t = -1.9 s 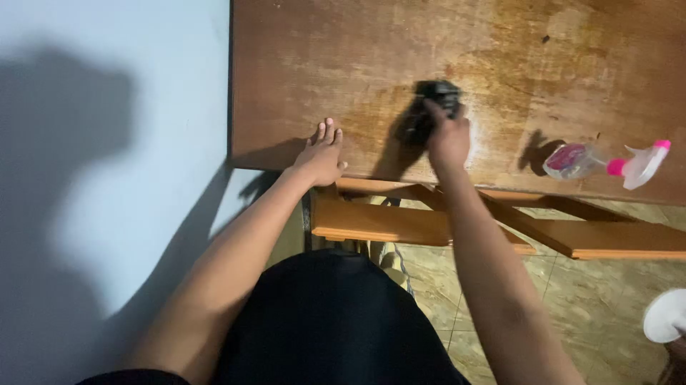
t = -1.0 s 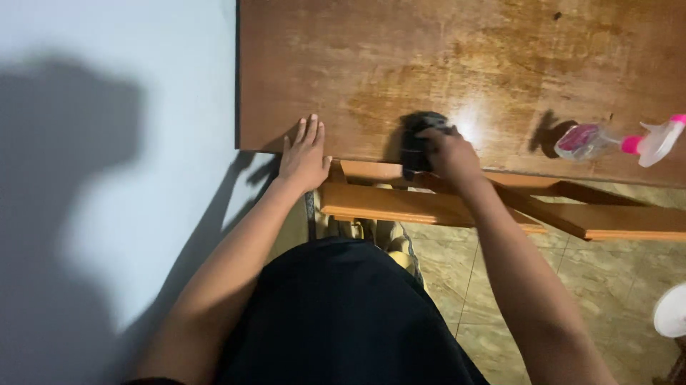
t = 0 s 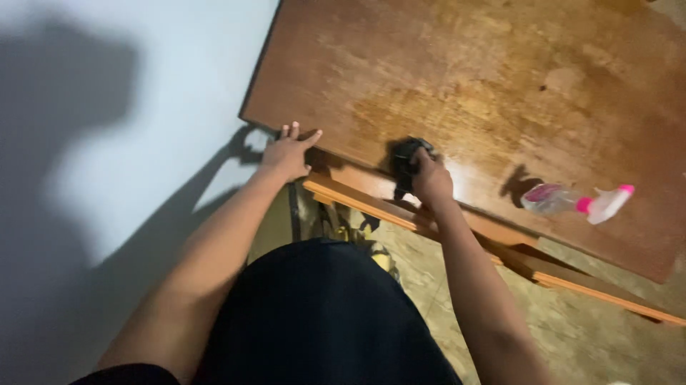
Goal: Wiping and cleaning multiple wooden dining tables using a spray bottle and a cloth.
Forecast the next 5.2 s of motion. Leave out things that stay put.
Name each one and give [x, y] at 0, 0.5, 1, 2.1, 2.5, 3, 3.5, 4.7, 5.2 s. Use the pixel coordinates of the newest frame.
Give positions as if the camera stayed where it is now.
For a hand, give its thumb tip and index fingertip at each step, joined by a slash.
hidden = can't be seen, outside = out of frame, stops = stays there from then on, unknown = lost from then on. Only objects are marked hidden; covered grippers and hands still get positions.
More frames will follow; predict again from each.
black plaid cloth: [408, 160] [447, 172] [363, 115] [335, 122] [409, 126] [343, 121] [350, 66] [405, 143] [349, 110]
left hand: [309, 170]/[320, 130] [319, 153]/[319, 109] [320, 134]/[297, 104] [326, 146]/[310, 112] [326, 148]/[311, 114] [325, 121]/[299, 96] [332, 126]/[309, 97] [358, 149]/[329, 116] [354, 143]/[329, 127]
right hand: [419, 173]/[416, 160] [449, 180]/[452, 165] [362, 141]/[358, 107] [342, 141]/[331, 118] [418, 133]/[416, 114] [353, 144]/[342, 116] [364, 79]/[352, 59] [413, 160]/[409, 133] [360, 121]/[346, 102]

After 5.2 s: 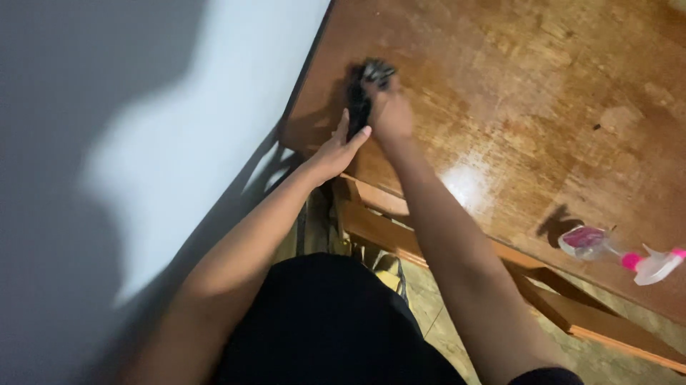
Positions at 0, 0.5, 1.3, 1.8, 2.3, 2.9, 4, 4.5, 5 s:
black plaid cloth: [367, 91] [430, 178] [504, 336] outside outside outside outside outside [585, 329]
left hand: [369, 129]/[342, 108] [407, 172]/[393, 133] [487, 303]/[470, 254] outside/[562, 345] outside outside outside outside [594, 331]/[590, 304]
right hand: [377, 105]/[364, 82] [438, 187]/[446, 167] [529, 384]/[588, 351] outside outside outside outside outside [614, 327]/[659, 303]

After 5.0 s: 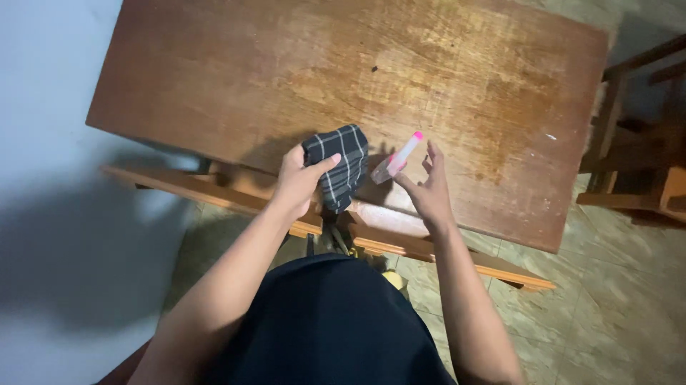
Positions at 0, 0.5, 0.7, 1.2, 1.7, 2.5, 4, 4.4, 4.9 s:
black plaid cloth: [338, 163] [346, 161] [335, 165] [334, 170] [338, 210] [437, 175] [470, 166] [465, 169] [462, 169]
clear spray bottle with pink nozzle: [393, 164] [393, 164] [390, 169] [420, 195] [413, 292] [521, 268] [518, 173] stops
left hand: [338, 159]/[335, 143] [342, 157]/[340, 145] [333, 160]/[330, 146] [320, 166]/[325, 151] [311, 207]/[331, 185] [411, 169]/[415, 145] [464, 158]/[462, 149] [458, 159]/[456, 154] [458, 160]/[456, 154]
right hand: [397, 172]/[428, 144] [366, 188]/[401, 140] [376, 176]/[396, 149] [435, 187]/[438, 165] [425, 266]/[395, 269] [536, 244]/[507, 249] [526, 159]/[533, 154] [527, 156]/[535, 149] [521, 159]/[531, 150]

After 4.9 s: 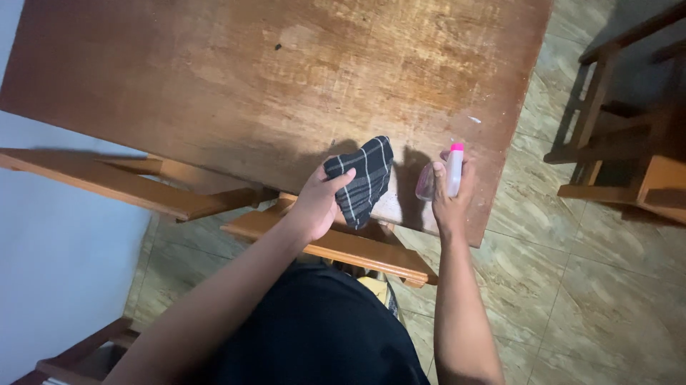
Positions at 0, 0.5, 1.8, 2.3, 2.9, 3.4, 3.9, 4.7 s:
black plaid cloth: [360, 180] [358, 180] [371, 192] [379, 199] [386, 179] [366, 153] [352, 192] [270, 146]
left hand: [352, 170]/[355, 163] [349, 174]/[352, 164] [365, 184]/[369, 174] [371, 186]/[376, 177] [350, 182]/[338, 163] [327, 188]/[319, 168] [310, 175]/[303, 155] [250, 161]/[245, 139]
right hand: [438, 164]/[452, 153] [435, 167]/[448, 159] [426, 183]/[434, 175] [426, 217]/[434, 216] [378, 186]/[390, 170] [348, 180]/[364, 137] [354, 195]/[351, 171] [274, 154]/[265, 138]

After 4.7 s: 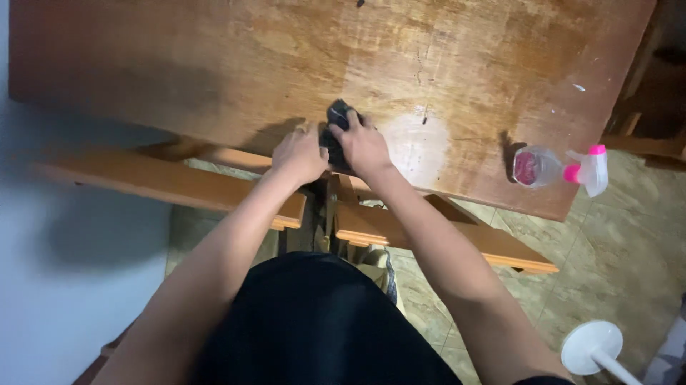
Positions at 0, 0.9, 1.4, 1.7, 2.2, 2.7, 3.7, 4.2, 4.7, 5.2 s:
black plaid cloth: [339, 130] [411, 135] [359, 157] [359, 86] [403, 157] [364, 165] [455, 182] [459, 180] [373, 162] [321, 142]
left hand: [324, 152]/[311, 125] [336, 165]/[333, 147] [338, 170]/[328, 136] [330, 180]/[324, 138] [333, 174]/[325, 141] [339, 181]/[333, 142] [346, 184]/[357, 147] [350, 188]/[353, 145] [294, 160]/[295, 129] [278, 158]/[269, 116]
right hand: [344, 140]/[332, 121] [428, 138]/[428, 115] [363, 160]/[360, 139] [371, 91]/[356, 72] [416, 157]/[441, 131] [377, 161]/[384, 138] [474, 180]/[482, 167] [475, 175]/[485, 159] [382, 157]/[394, 132] [334, 143]/[329, 119]

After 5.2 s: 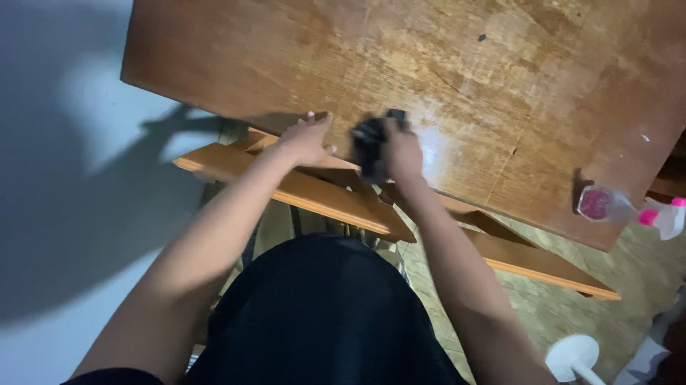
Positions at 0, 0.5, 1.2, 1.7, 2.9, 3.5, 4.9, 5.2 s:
black plaid cloth: [374, 143] [388, 145] [477, 142] [423, 168] [516, 279] [448, 310] outside outside
left hand: [334, 152]/[329, 111] [351, 148]/[330, 109] [393, 162]/[386, 122] [420, 171]/[407, 137] [501, 262]/[499, 244] [433, 296]/[441, 287] [678, 306]/[672, 303] [668, 274]/[657, 266]
right hand: [388, 146]/[386, 123] [391, 156]/[400, 124] [485, 143]/[492, 119] [431, 170]/[438, 149] [546, 289]/[519, 257] [477, 316]/[466, 302] outside outside

